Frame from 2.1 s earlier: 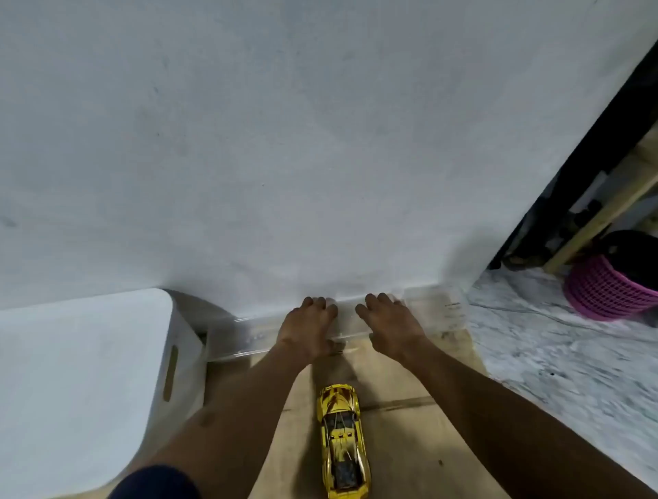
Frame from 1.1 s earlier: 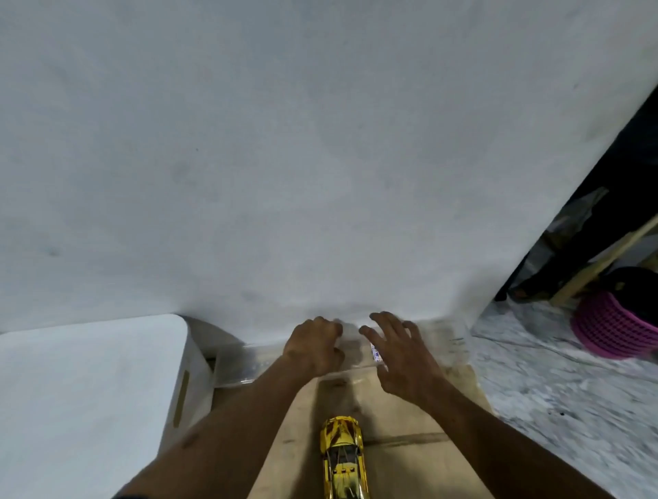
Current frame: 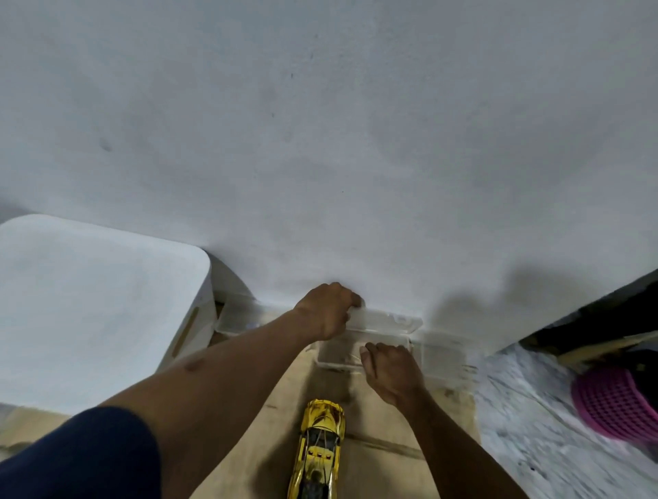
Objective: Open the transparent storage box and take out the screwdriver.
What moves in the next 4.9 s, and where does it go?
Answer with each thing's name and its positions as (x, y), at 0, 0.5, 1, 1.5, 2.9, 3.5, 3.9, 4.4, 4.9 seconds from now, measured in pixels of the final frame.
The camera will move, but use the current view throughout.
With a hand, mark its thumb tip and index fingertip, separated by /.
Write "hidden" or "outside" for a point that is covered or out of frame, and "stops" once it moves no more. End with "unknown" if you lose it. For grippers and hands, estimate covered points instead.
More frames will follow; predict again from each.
transparent storage box: (252, 318) (252, 318) (252, 318) (252, 318) (271, 325) (275, 328) (273, 330) (269, 323) (267, 319)
clear-handled screwdriver: hidden hidden hidden hidden hidden hidden hidden (263, 327) (249, 326)
left hand: (346, 311)/(361, 298) (345, 315)/(362, 302) (331, 346)/(356, 335) (322, 358)/(353, 345) (265, 313)/(256, 294) (248, 329)/(261, 306) (248, 333)/(263, 305) (247, 297)/(263, 283) (250, 293)/(270, 278)
right hand: (366, 348)/(372, 362) (358, 344)/(374, 356) (374, 420)/(393, 440) (370, 419)/(380, 420) (286, 357)/(287, 336) (297, 364)/(293, 344) (297, 365)/(292, 334) (291, 346)/(286, 342) (271, 319)/(271, 327)

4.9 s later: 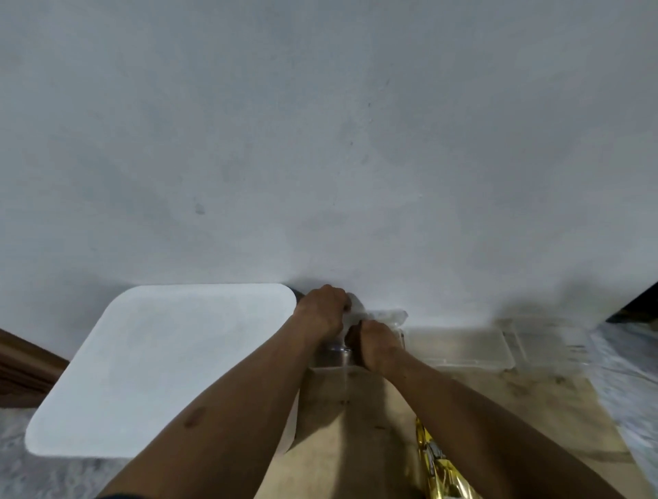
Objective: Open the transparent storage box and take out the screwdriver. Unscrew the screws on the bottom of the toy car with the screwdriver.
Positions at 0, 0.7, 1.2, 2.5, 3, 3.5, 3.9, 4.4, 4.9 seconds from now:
gold toy car: (440, 471) (440, 471) (440, 471) (426, 495) (391, 466) (384, 459) (394, 449) (396, 425) (392, 424)
transparent storage box: (352, 340) (356, 356) (356, 356) (356, 356) hidden hidden hidden hidden hidden
clear-handled screwdriver: (339, 350) (408, 377) (478, 455) (531, 415) (497, 403) (470, 400) (472, 386) (492, 387) (481, 392)
black battery cover: hidden hidden hidden hidden hidden (386, 466) (397, 454) (399, 429) (394, 428)
left hand: (333, 317)/(346, 299) (333, 352)/(353, 331) (395, 450)/(395, 428) (454, 467)/(470, 476) (416, 440)/(425, 435) (383, 437)/(407, 421) (396, 440)/(395, 415) (384, 454)/(382, 394) (381, 455)/(379, 398)
right hand: (356, 339)/(357, 347) (423, 376)/(421, 366) (495, 469)/(495, 454) (540, 439)/(527, 418) (491, 396)/(477, 384) (450, 382)/(454, 364) (459, 364)/(495, 266) (466, 361)/(520, 272) (456, 360)/(512, 273)

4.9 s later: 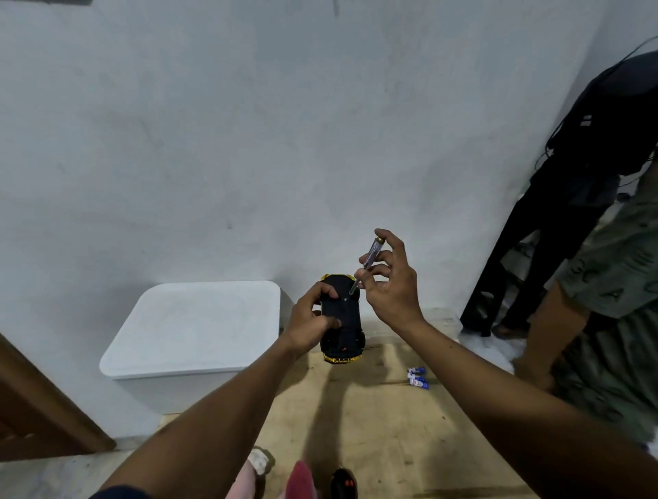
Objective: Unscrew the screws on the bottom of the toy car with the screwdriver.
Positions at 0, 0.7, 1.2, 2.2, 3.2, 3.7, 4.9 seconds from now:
gold toy car: (341, 319) (340, 320) (336, 318) (328, 316) (320, 310) stops
clear-handled screwdriver: (367, 264) (367, 265) (364, 264) (344, 268) (336, 264) stops
black battery cover: (342, 314) (341, 315) (338, 313) (329, 311) (322, 305) stops
left hand: (337, 326)/(336, 302) (336, 326)/(334, 302) (333, 325)/(330, 301) (323, 323)/(321, 301) (315, 319)/(313, 295) stops
right hand: (364, 271)/(377, 233) (363, 272)/(376, 235) (360, 272)/(374, 236) (347, 263)/(347, 242) (339, 259)/(337, 235) (335, 262)/(334, 233) (328, 255)/(329, 234)

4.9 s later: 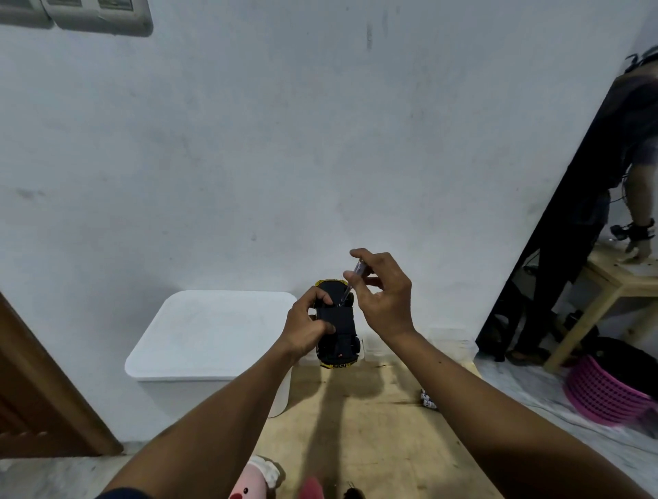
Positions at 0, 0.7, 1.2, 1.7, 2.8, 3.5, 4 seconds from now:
gold toy car: (336, 324) (332, 320) (331, 320) (329, 318) (328, 315) stops
clear-handled screwdriver: (355, 277) (351, 275) (348, 272) (346, 270) (342, 266) (343, 267) (346, 270)
black battery cover: (337, 319) (333, 315) (332, 315) (330, 313) (328, 309) stops
left hand: (330, 332)/(329, 308) (326, 329)/(324, 304) (324, 328)/(323, 304) (323, 327)/(322, 303) (317, 328)/(320, 300) stops
right hand: (351, 271)/(354, 250) (350, 270)/(352, 246) (343, 271)/(348, 245) (346, 265)/(347, 238) (343, 263)/(345, 239) (345, 263)/(348, 235) (349, 266)/(355, 232)

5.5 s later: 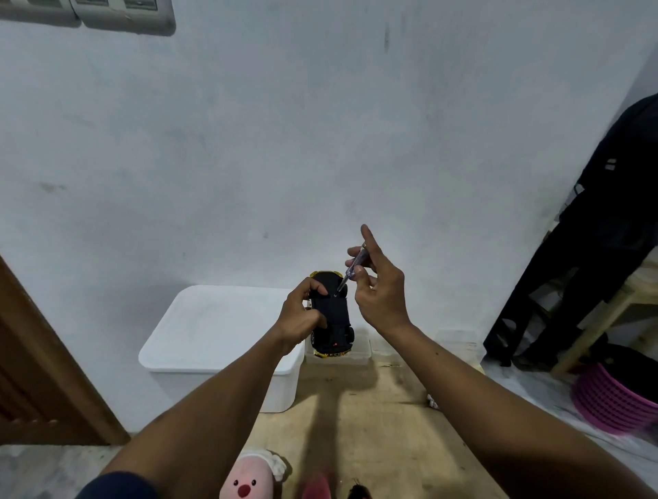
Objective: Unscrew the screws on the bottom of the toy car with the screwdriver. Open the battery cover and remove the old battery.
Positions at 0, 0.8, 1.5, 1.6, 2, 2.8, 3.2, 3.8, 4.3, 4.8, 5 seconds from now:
gold toy car: (331, 315) (335, 316) (356, 370) (357, 376) (357, 381) (356, 371) (351, 363) (345, 363) (347, 388) (346, 390) (351, 378)
clear-handled screwdriver: (354, 268) (358, 268) (417, 435) (417, 448) stops
black battery cover: (332, 310) (336, 311) (359, 366) (360, 371) (360, 376) (358, 358) (354, 354) (382, 352) (401, 447) (397, 452) (397, 452)
blue and white AA battery: hidden hidden hidden hidden hidden hidden hidden (344, 352) (347, 377) (346, 379) (351, 368)
blue and white AA battery: hidden hidden hidden hidden hidden hidden hidden (345, 359) (348, 385) (346, 388) (351, 376)
blue and white AA battery: hidden hidden hidden hidden hidden hidden hidden (346, 367) (348, 393) (347, 396) (352, 384)
left hand: (321, 326)/(325, 298) (325, 327)/(330, 299) (347, 377)/(352, 350) (347, 384)/(353, 356) (347, 392)/(352, 356) (337, 366)/(352, 335) (333, 362)/(346, 329) (327, 363)/(339, 332) (332, 387)/(343, 354) (329, 390)/(341, 357) (333, 380)/(347, 344)
right hand: (359, 267)/(364, 227) (361, 267)/(374, 230) (409, 433)/(406, 411) (408, 445)/(406, 423) (398, 433)/(408, 416) (354, 358)/(350, 347) (352, 352)/(353, 342) (387, 341)/(385, 341) (400, 431)/(396, 436) (396, 403)/(392, 399) (382, 366)/(376, 362)

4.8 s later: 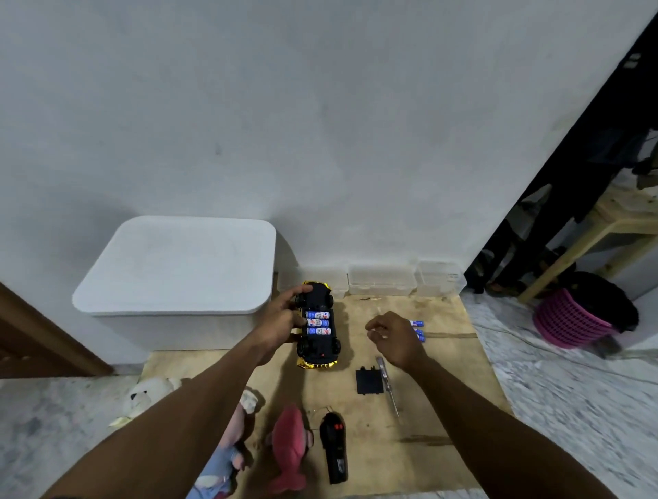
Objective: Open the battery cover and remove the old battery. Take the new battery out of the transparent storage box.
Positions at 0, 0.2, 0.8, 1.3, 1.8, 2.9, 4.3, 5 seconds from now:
gold toy car: (318, 325) (323, 314) (331, 286) (335, 285) (334, 284) (320, 297) (313, 280) (332, 334)
blue and white AA battery: (318, 315) (323, 303) (329, 272) (335, 269) (367, 263) (342, 279) (345, 279) (373, 293)
blue and white AA battery: (318, 323) (323, 312) (330, 281) (335, 280) (334, 279) hidden hidden hidden
blue and white AA battery: (319, 331) (324, 320) (332, 290) (339, 288) (336, 288) (322, 298) (318, 282) hidden
left hand: (299, 326)/(313, 291) (303, 316)/(318, 279) (318, 286)/(324, 246) (322, 283)/(329, 243) (314, 274)/(323, 248) (300, 281)/(314, 255) (301, 267)/(307, 238) (315, 326)/(328, 301)
right hand: (371, 335)/(367, 332) (357, 300)/(351, 296) (339, 277)/(338, 269) (346, 270)/(346, 269) (371, 254)/(375, 250) (327, 274)/(320, 284) (322, 266)/(333, 274) (357, 261)/(362, 276)

